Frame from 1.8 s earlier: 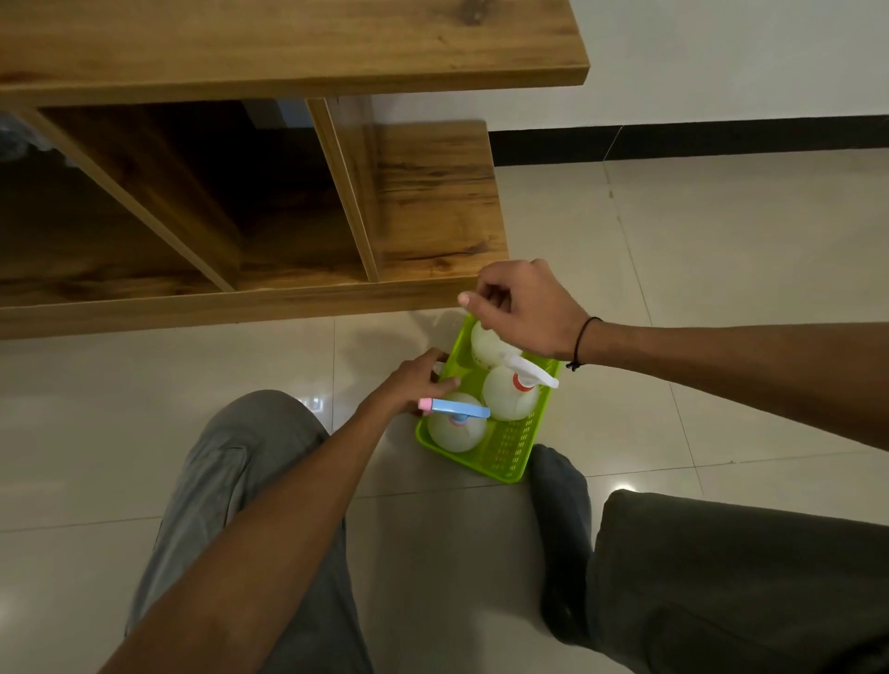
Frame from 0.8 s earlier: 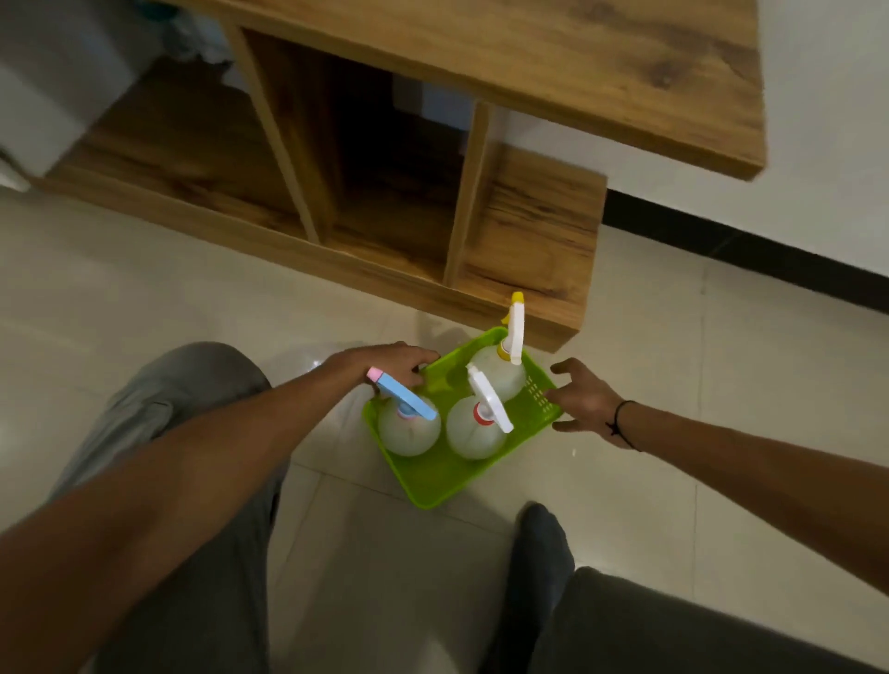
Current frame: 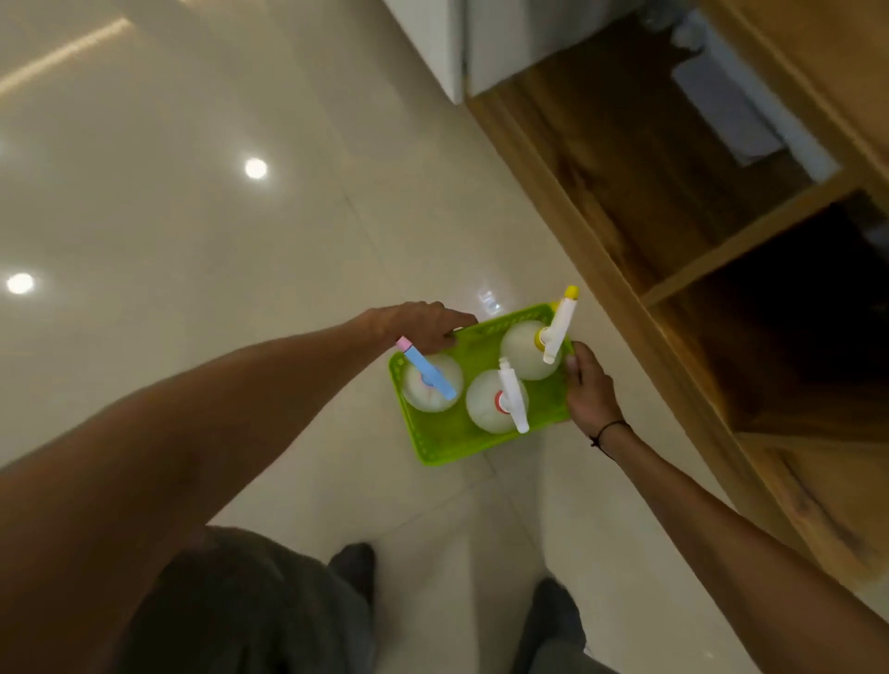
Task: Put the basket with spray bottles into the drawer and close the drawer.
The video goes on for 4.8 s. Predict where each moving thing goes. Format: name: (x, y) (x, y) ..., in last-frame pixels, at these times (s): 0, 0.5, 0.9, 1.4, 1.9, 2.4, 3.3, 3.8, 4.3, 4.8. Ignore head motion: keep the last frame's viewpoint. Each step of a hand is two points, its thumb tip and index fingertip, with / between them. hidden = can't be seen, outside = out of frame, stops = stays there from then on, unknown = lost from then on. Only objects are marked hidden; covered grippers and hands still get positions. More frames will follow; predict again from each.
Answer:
green plastic basket with spray bottles: (485, 384) (301, 224) outside outside outside outside outside outside outside outside
white drawer: (431, 35) (431, 35) (431, 35) (431, 35) (431, 35) (431, 35) outside outside outside outside
left hand: (449, 339)/(466, 326) (242, 186)/(297, 171) outside outside outside outside outside outside outside outside
right hand: (571, 357)/(559, 354) (501, 146)/(477, 175) outside outside outside outside outside outside outside outside

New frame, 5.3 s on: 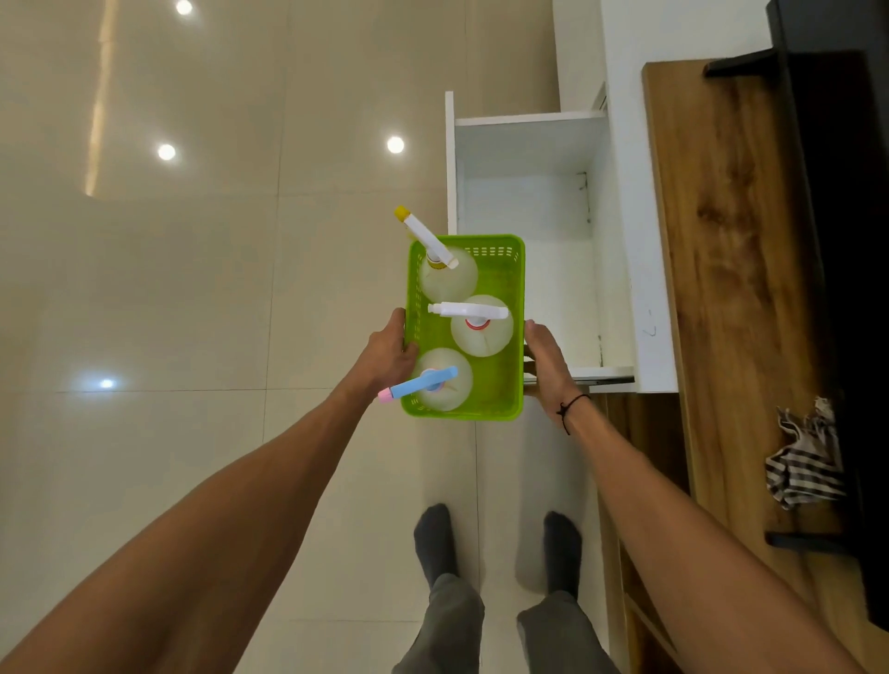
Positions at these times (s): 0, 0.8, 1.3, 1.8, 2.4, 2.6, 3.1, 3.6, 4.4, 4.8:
green plastic basket with spray bottles: (465, 327) (539, 238) (537, 255) (534, 259) stops
white drawer: (535, 243) (535, 243) (535, 243) (535, 243) (535, 243) (535, 243) (535, 243) (534, 247) (566, 245) (585, 245)
left hand: (409, 343)/(409, 331) (480, 271)/(476, 257) (493, 283)/(489, 274) (495, 284)/(493, 269) (500, 279)/(494, 274) (499, 276)/(484, 273) (460, 233)/(460, 240) (444, 229)/(458, 254) (540, 222)/(542, 246) (585, 221)/(576, 242)
right hand: (527, 319)/(508, 329) (585, 241)/(574, 240) (589, 240)/(569, 261) (585, 242)/(560, 264) (579, 251)/(550, 263) (590, 251)/(567, 268) (585, 221)/(572, 233) (483, 322)/(469, 299) (554, 331)/(540, 316) (586, 335)/(572, 309)

